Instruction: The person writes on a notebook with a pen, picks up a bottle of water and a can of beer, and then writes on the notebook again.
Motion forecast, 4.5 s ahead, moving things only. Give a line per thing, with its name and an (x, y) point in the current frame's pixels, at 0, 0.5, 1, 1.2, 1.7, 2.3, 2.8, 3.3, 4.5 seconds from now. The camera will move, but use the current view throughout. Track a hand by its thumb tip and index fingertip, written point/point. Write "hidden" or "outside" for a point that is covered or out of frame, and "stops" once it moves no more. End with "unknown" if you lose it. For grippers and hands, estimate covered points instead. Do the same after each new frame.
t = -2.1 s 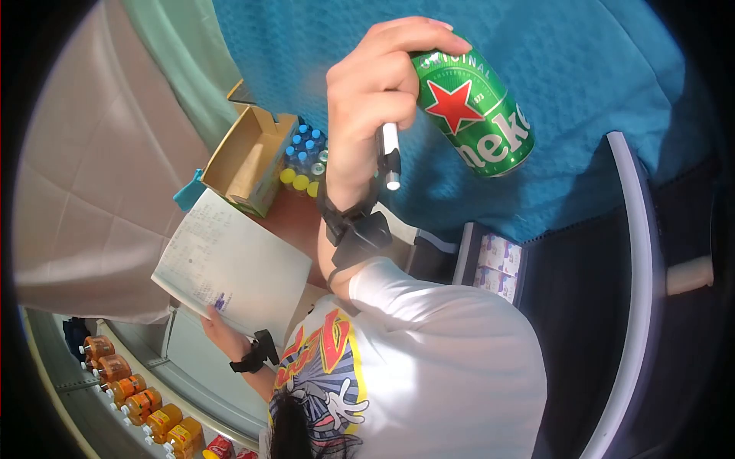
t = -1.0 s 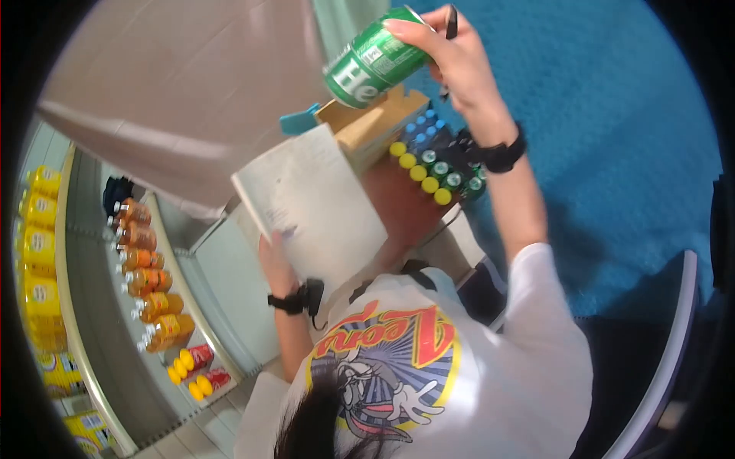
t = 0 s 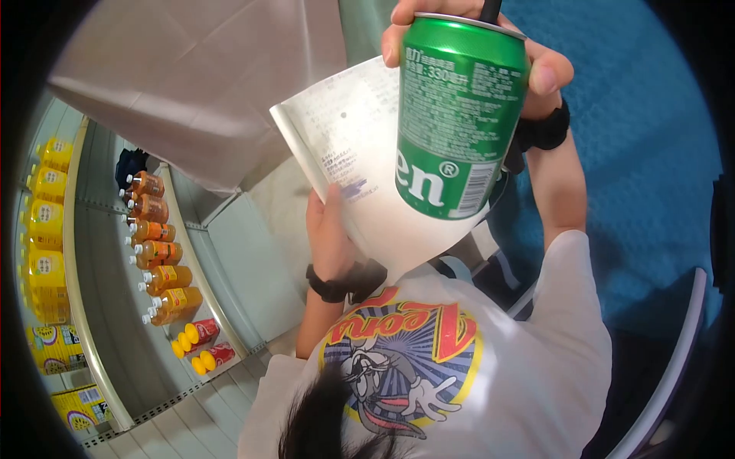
green Heineken beer can: (457, 115) (554, 126) (566, 130) (567, 127) (565, 114) (585, 132) (514, 129) (494, 168) (484, 174)
white paper notebook: (362, 166) (378, 148) (376, 149) (376, 149) (374, 149) (381, 156) (360, 167) (352, 180) (357, 181)
black and white pen: (490, 11) (561, 13) (572, 22) (573, 19) (576, 13) (617, 45) hidden hidden hidden
right hand: (553, 90)/(405, 10) (598, 103)/(507, 8) (618, 112)/(535, 25) (620, 105)/(535, 20) (634, 102)/(533, 13) (665, 150)/(555, 31) (508, 137)/(522, 118) (486, 172)/(501, 161) (477, 181)/(487, 166)

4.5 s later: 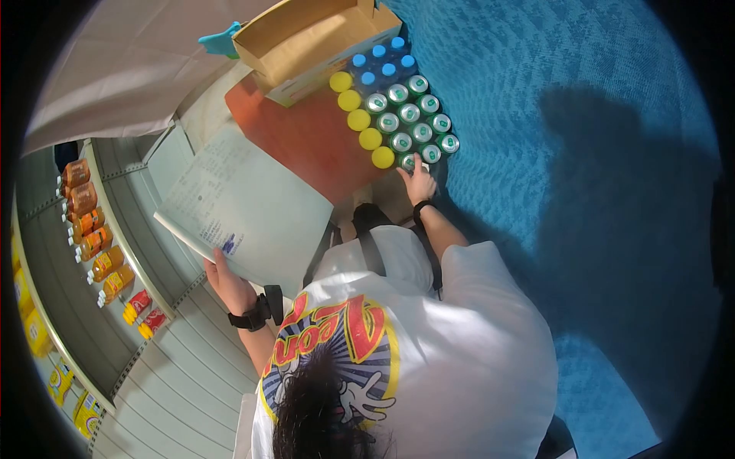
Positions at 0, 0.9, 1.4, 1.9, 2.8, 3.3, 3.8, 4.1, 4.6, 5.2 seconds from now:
white paper notebook: (247, 209) (237, 212) (140, 300) (110, 390) (73, 397) (77, 406) (81, 410) (81, 411) (86, 412) (87, 415)
black and white pen: hidden hidden (251, 205) (102, 347) (57, 353) (78, 407) (89, 413) (90, 412) stops
left hand: (217, 250)/(215, 237) (220, 251)/(218, 240) (156, 344)/(150, 327) (136, 414)/(128, 405) (100, 412)/(104, 416) stops
right hand: (400, 170)/(417, 154) (407, 169)/(408, 168) (250, 210)/(239, 180) (87, 352)/(82, 334) (57, 364)/(50, 357) (75, 408)/(85, 411) (88, 415)/(91, 412) (87, 415)/(90, 409) (94, 420)/(93, 413) (98, 419)/(95, 412)

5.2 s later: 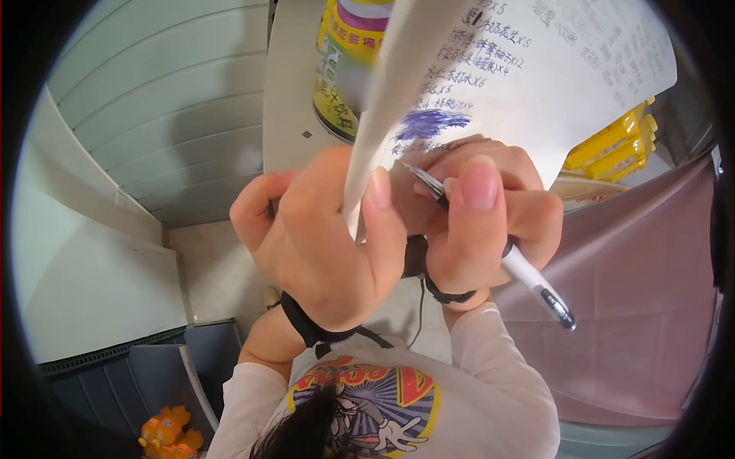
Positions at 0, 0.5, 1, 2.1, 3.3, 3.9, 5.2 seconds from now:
white paper notebook: (511, 86) (503, 73) (493, 73) (486, 69) (484, 69) (480, 70) (477, 69)
black and white pen: (501, 246) (473, 237) (469, 231) (460, 230) (459, 230) (452, 227) (462, 226)
left hand: (377, 180)/(348, 153) (397, 196)/(329, 158) (398, 193)/(331, 162) (402, 188)/(324, 157) (397, 187)/(316, 156) (398, 189)/(322, 159) (378, 187)/(313, 154)
right hand: (463, 185)/(476, 194) (426, 182)/(461, 186) (429, 169)/(461, 186) (417, 165)/(453, 190) (411, 171)/(455, 187) (401, 171)/(448, 187) (416, 165)/(453, 193)

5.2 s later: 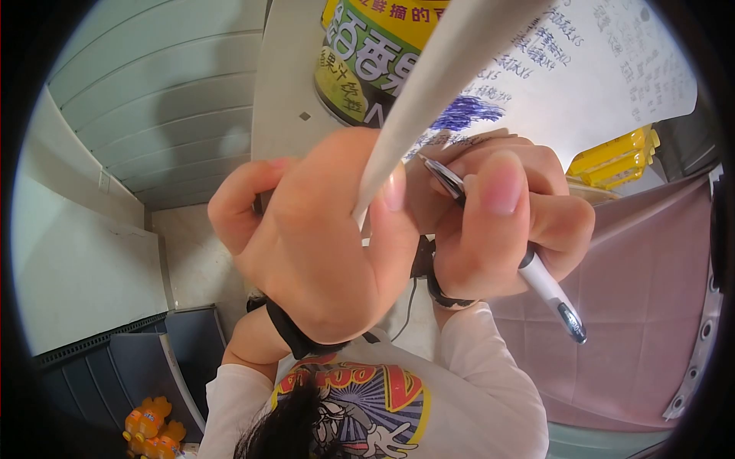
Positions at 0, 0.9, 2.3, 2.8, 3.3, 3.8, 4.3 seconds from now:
black and white pen: (516, 247) (526, 234) (520, 235) (517, 231) stops
right hand: (481, 175)/(500, 207) (523, 161)/(516, 203) (515, 169)/(523, 197) (510, 162)/(516, 188) (513, 159)/(519, 185) (515, 161)/(521, 184) (511, 165)/(519, 184)

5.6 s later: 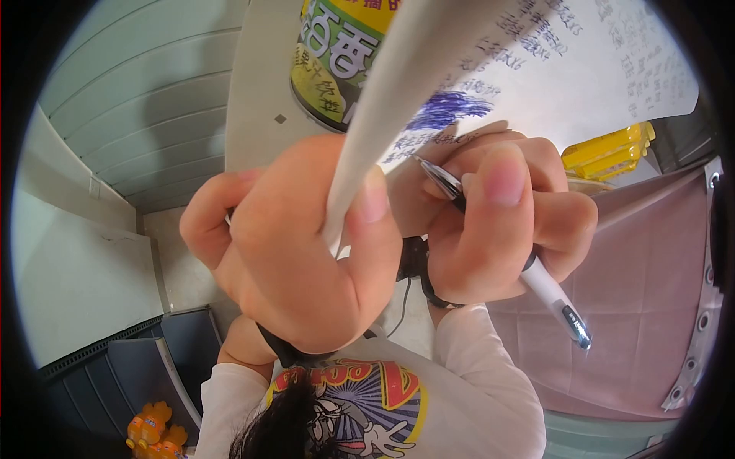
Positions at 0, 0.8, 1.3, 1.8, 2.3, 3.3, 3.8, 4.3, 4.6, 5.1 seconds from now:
black and white pen: (511, 248) (512, 245) (504, 245) (522, 240) (518, 242) (524, 242) (522, 244) (523, 247) (521, 247) (531, 246)
left hand: (375, 186)/(322, 164) (384, 187)/(325, 161) (381, 183)/(331, 170) (377, 189)/(312, 155) (372, 191)/(317, 161) (377, 178)/(329, 164) (377, 190)/(316, 150) stops
right hand: (503, 168)/(512, 196) (513, 167)/(509, 205) (506, 163)/(505, 199) (521, 159)/(516, 199) (507, 157)/(509, 199) (516, 162)/(519, 200) (514, 160)/(509, 203) (513, 164)/(513, 202) (508, 164)/(510, 201) (513, 158)/(517, 208)

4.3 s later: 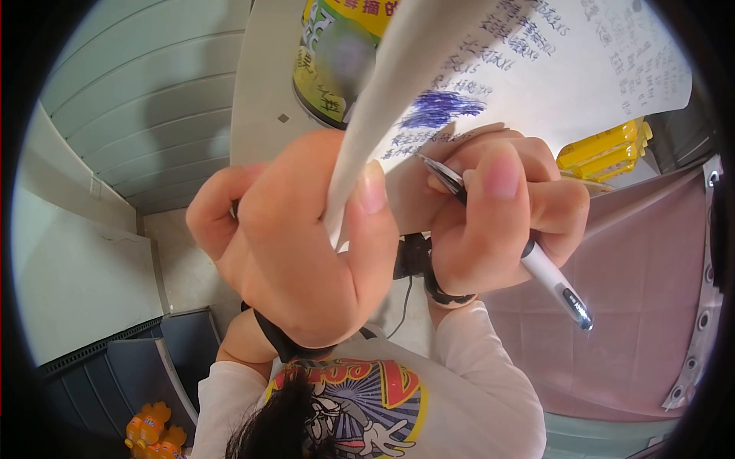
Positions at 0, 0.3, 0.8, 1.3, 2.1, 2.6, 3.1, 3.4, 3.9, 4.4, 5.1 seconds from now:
white paper notebook: (519, 71) (519, 70) (526, 71) (522, 71) (538, 117) (533, 99) (532, 73) (543, 148) (485, 371) (434, 443) outside
black and white pen: (512, 238) (511, 238) (522, 238) (519, 240) (576, 266) (564, 277) (521, 340) (487, 379) outside outside outside
left hand: (375, 187)/(314, 146) (370, 187)/(315, 143) (377, 189)/(315, 144) (373, 187)/(317, 141) (373, 176)/(345, 140) (382, 192)/(326, 151) (367, 203)/(322, 155) (377, 234)/(342, 182) (417, 387)/(419, 361) (404, 444)/(407, 430) outside
right hand: (499, 157)/(503, 196) (495, 158)/(500, 195) (501, 152)/(508, 203) (490, 153)/(501, 199) (607, 240)/(550, 232) (598, 262)/(554, 259) (530, 333)/(519, 322) (509, 370)/(499, 352) (458, 457)/(440, 446) outside outside

